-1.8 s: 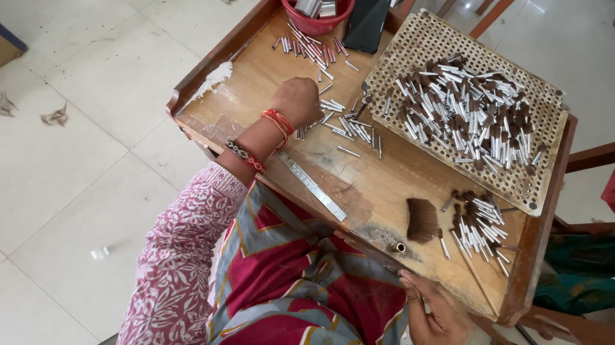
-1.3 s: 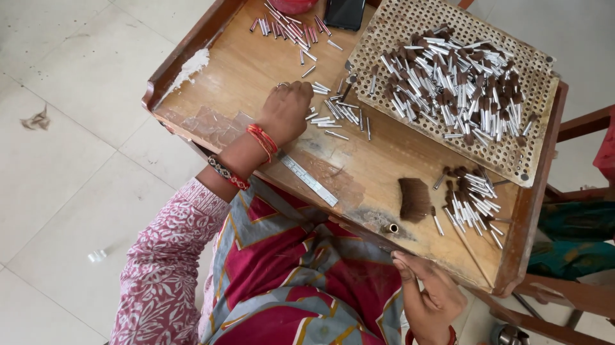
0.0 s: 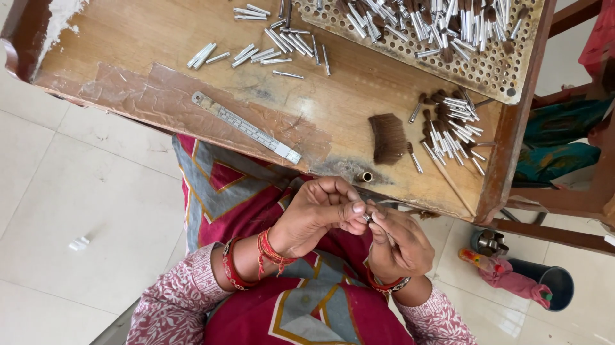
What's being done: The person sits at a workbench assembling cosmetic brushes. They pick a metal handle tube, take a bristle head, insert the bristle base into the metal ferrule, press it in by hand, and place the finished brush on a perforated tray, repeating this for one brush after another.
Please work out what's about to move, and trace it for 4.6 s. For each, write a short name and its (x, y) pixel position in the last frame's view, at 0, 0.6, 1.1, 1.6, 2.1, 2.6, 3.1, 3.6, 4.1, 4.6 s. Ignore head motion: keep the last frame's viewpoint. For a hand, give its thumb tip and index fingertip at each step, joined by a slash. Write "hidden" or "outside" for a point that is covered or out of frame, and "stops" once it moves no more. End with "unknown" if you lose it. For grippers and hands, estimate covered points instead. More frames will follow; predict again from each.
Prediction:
silver metal ferrule tube: (365, 217) (357, 207) (355, 211) (356, 211) (360, 212) (361, 208) (353, 211) (337, 169) (344, 162) (352, 171)
small brown bristle tuft: (370, 218) (360, 213) (358, 216) hidden hidden hidden hidden hidden hidden hidden
left hand: (355, 204)/(357, 202) (347, 199)/(347, 196) (343, 203)/(344, 197) (344, 204)/(345, 198) (346, 206)/(348, 199) (344, 204)/(346, 197) (348, 209)/(351, 201) (330, 172)/(334, 166) (335, 164)/(338, 156) (347, 180)/(349, 172)
right hand: (374, 219)/(380, 214) (366, 217)/(367, 203) (359, 218)/(362, 202) (354, 223)/(373, 190) (366, 221)/(369, 204) (360, 229)/(378, 205) (361, 221)/(368, 207) (445, 190)/(456, 176) (394, 214)/(394, 203) (387, 217)/(387, 201)

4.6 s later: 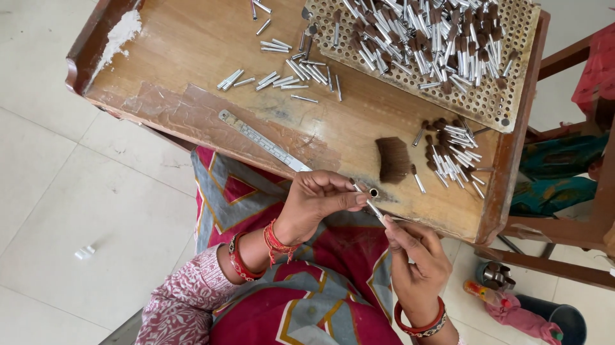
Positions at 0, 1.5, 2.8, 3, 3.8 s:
silver metal ferrule tube: (359, 190) (372, 211) (318, 196) (317, 195) (424, 174)
thin metal push rod: (377, 212) (392, 218) hidden hidden hidden
small brown bristle tuft: hidden hidden (309, 188) (308, 188) (420, 167)
left hand: (354, 198)/(356, 191) (364, 225)/(365, 212) (283, 197)/(292, 173) (281, 196)/(293, 173) (315, 180)/(314, 157)
right hand: (391, 235)/(391, 219) (377, 218)/(378, 211) (324, 204)/(321, 192) (322, 204)/(320, 191) (425, 182)/(432, 171)

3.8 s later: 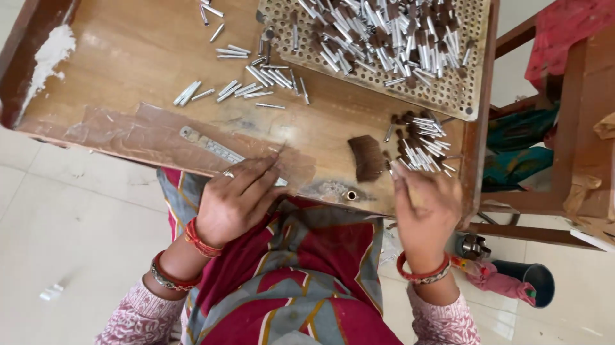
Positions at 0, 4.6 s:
left hand: (283, 190)/(279, 167) (220, 180)/(204, 156)
right hand: (395, 179)/(400, 167) (350, 133)/(362, 119)

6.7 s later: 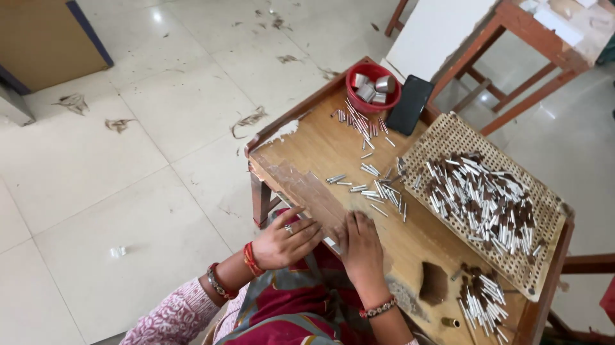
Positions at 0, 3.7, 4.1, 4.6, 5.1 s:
steel ruler: (315, 228) (347, 201) stops
left hand: (308, 242)/(322, 229) (352, 209)/(356, 203) (351, 209)/(355, 203) (368, 221)/(374, 212) (440, 257)/(442, 252)

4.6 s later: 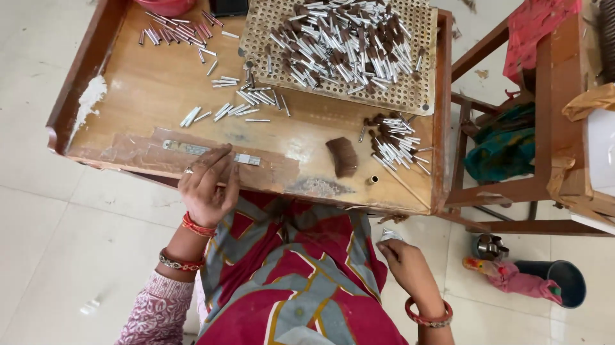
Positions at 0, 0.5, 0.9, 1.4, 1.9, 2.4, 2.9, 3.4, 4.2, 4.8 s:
brown bristle bundle: (342, 157) (342, 162) (345, 163) (345, 167) (340, 169) (340, 170) (341, 167) (341, 173) (342, 171) (341, 160)
small clump of brown bristles: hidden hidden hidden hidden hidden hidden hidden hidden (384, 177) (348, 195)
left hand: (234, 163)/(231, 151) (332, 146)/(333, 139) (336, 153)/(343, 148) (335, 157)/(342, 153) (322, 170)/(320, 145) (317, 172)/(322, 145) (335, 170)/(327, 139) (340, 188)/(346, 165) (340, 180)/(346, 169) (307, 171)/(315, 140)
right hand: (382, 245)/(381, 241) (375, 193)/(369, 178) (356, 209)/(357, 195) (329, 256)/(322, 245) (387, 185)/(373, 147) (341, 194)/(360, 148) (349, 187)/(348, 161) (348, 187)/(347, 175) (381, 184)/(390, 173) (352, 206)/(351, 188)

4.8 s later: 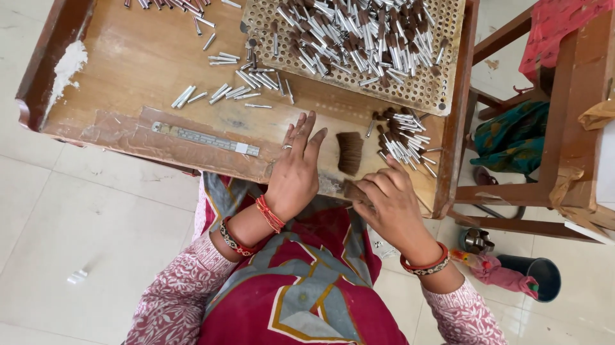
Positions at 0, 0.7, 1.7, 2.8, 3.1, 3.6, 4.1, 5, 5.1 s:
brown bristle bundle: (349, 152) (349, 153) (352, 156) (351, 167) (350, 166) (352, 169) (352, 168) (348, 161) (349, 161)
left hand: (312, 162)/(322, 130) (338, 181)/(334, 138) (323, 189)/(328, 150) (349, 179)/(365, 121) (347, 185)/(367, 125) (347, 185)/(365, 128) (345, 178)/(368, 129) (344, 180)/(356, 134) (345, 182)/(360, 133)
right hand: (357, 203)/(358, 184) (387, 191)/(379, 145) (394, 221)/(388, 164) (369, 208)/(351, 194) (351, 203)/(352, 195) (352, 201)/(352, 195) (349, 201)/(350, 194) (347, 203)/(346, 187) (347, 204)/(347, 187)

